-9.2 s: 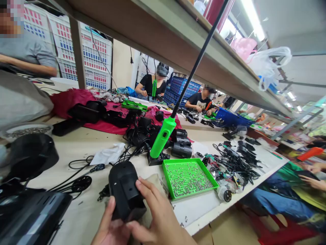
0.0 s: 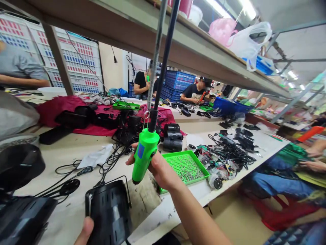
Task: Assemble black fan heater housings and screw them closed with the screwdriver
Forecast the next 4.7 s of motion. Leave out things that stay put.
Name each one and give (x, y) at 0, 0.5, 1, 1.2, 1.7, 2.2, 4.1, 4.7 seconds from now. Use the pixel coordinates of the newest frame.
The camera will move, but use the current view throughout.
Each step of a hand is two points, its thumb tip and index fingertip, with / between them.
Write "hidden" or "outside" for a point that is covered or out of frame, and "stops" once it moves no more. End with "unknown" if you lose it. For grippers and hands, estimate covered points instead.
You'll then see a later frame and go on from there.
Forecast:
green electric screwdriver: (144, 156) (190, 166) (179, 169) (173, 165) (177, 174) (178, 175) hidden (169, 211)
right hand: (152, 159)/(132, 147) (192, 174)/(168, 156) (176, 181)/(158, 164) (174, 171)/(155, 160) (178, 185)/(157, 165) (181, 194)/(153, 167) unknown

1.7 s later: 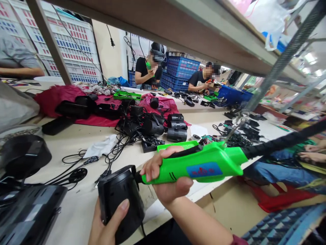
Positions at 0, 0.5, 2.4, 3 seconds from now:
left hand: (126, 194)/(115, 182) (131, 190)/(121, 181) (124, 192)/(121, 182) (121, 192)/(120, 184)
right hand: (193, 177)/(167, 155) (203, 189)/(164, 157) unknown

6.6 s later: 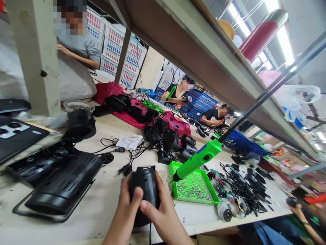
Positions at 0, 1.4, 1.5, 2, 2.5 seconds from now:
black fan heater housing: (144, 193) (142, 203) (143, 205) (141, 202) (143, 200)
green electric screwdriver: (198, 160) (205, 179) (200, 177) (227, 173) (243, 180)
left hand: (137, 182)/(135, 174) (153, 185)/(140, 176) (153, 186)/(141, 177) (150, 186)/(140, 175) (151, 183)/(140, 174)
right hand: (141, 202)/(154, 169) (195, 189)/(185, 160) (191, 186)/(181, 156) (218, 176)/(199, 154) (223, 189)/(201, 158)

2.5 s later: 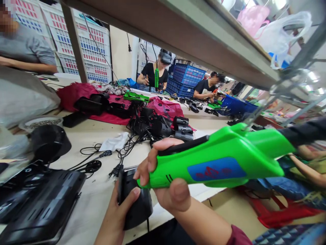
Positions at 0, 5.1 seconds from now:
black fan heater housing: (134, 197) (129, 188)
green electric screwdriver: (211, 162) (189, 137)
left hand: (137, 181)/(130, 172) (128, 181)/(126, 178)
right hand: (176, 188)/(160, 149) (172, 147)/(172, 133)

